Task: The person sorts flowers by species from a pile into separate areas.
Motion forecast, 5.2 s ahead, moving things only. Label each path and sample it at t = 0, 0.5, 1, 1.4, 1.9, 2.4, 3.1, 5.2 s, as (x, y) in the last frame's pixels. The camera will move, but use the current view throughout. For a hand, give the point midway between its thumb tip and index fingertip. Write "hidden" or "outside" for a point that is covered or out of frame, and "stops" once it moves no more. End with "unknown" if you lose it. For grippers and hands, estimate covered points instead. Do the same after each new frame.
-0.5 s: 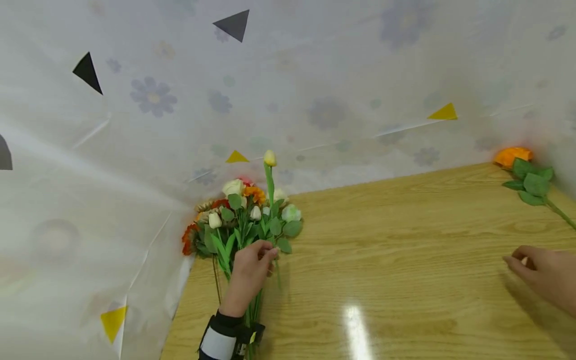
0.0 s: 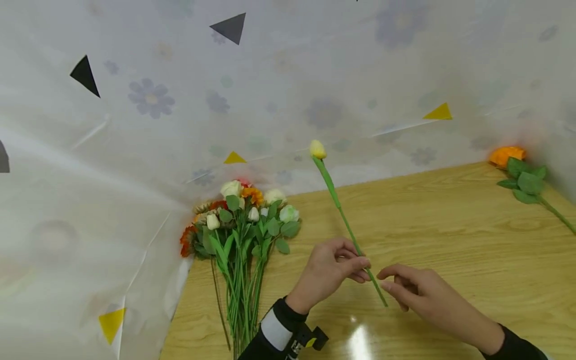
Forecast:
yellow tulip: (340, 208) (382, 199) (475, 191) (457, 218) stops
pale green rose: (279, 232) (279, 232) (279, 232) (279, 232) (280, 229) (284, 219) (336, 210) (545, 179)
cream rose: (274, 207) (274, 207) (274, 207) (274, 207) (274, 207) (274, 207) (274, 207) (268, 218)
left hand: (366, 261) (368, 258) (280, 257) (262, 279) (262, 269) (299, 248) (356, 226) (267, 271)
right hand: (389, 282) (417, 279) (503, 261) (499, 276) (496, 281) (445, 276) (370, 318) unknown

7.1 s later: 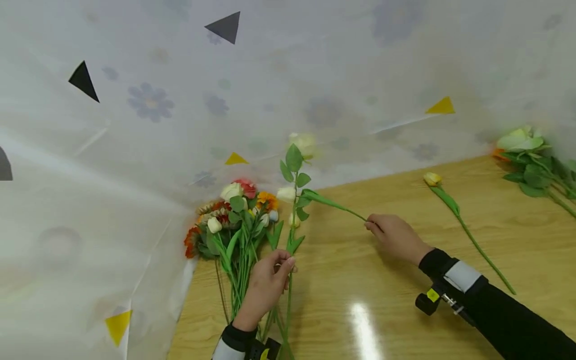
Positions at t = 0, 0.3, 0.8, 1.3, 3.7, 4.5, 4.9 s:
cream rose: (294, 215) (294, 223) (295, 221) (303, 225) (554, 169) stops
white tulip: (337, 206) (380, 186) (487, 218) (464, 214) (461, 206) stops
pale yellow tulip: (291, 250) (291, 250) (291, 250) (291, 250) (304, 238) (361, 231) (442, 206)
left hand: (298, 262) (295, 265) (299, 267) (310, 273) (313, 261) (369, 257) (268, 269)
right hand: (370, 228) (414, 221) (498, 243) (487, 250) (513, 247) (399, 291) (474, 260)

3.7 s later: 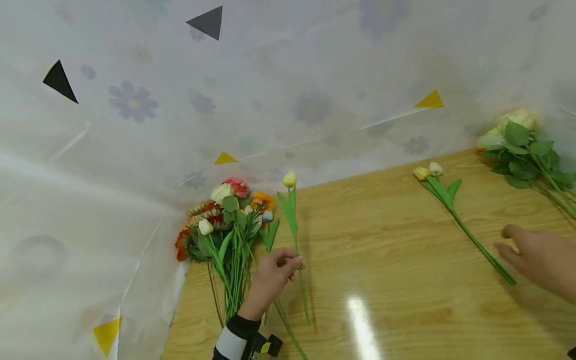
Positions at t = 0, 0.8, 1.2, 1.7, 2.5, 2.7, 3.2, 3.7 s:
pale yellow tulip: (296, 240) (353, 231) (432, 202) (441, 217) stops
cream rose: (231, 206) (231, 206) (231, 206) (240, 220) (263, 247) (252, 236) (282, 240) (309, 241)
orange daisy: (263, 202) (263, 202) (263, 202) (263, 202) (280, 235) (274, 220) (256, 265) (285, 222)
left hand: (307, 260) (362, 255) (261, 270) (263, 271) (273, 251) (267, 245) (304, 258) (284, 229)
right hand: (502, 240) (392, 288) (465, 253) (482, 263) (432, 269) (414, 275) (343, 292) (347, 288)

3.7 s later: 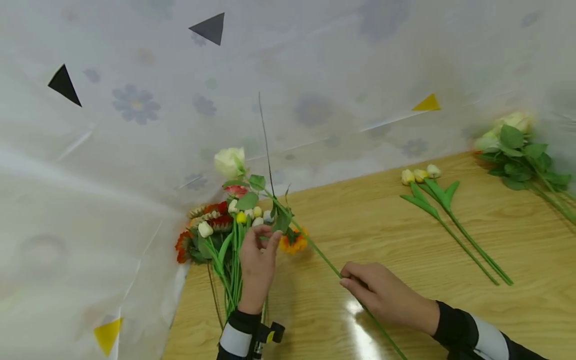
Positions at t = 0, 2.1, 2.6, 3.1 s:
cream rose: (308, 240) hidden (500, 192) (500, 192)
orange daisy: (284, 222) (283, 236) (290, 242) (328, 281)
left hand: (283, 230) (278, 260) (282, 263) (313, 275)

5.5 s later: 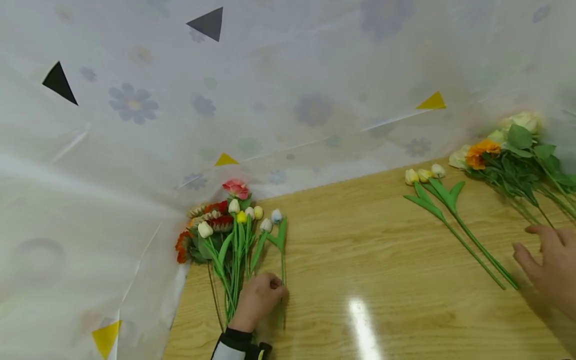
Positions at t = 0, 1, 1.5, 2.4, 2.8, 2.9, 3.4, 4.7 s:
pale blue tulip: (283, 254) (340, 221) (429, 212) (423, 215) (409, 222) stops
white tulip: (256, 260) (256, 260) (256, 260) (269, 244) (338, 245) (348, 245) (395, 221) (427, 225)
ivory tulip: (248, 228) (248, 228) (248, 228) (248, 228) (248, 228) (248, 228) (248, 228) (291, 230)
left hand: (287, 290) (361, 266) (259, 272) (275, 258) (345, 262) (355, 263) (320, 262) (307, 278)
right hand: (513, 235) (392, 288) (464, 264) (453, 261) (376, 295) (369, 301) (416, 267) (401, 286)

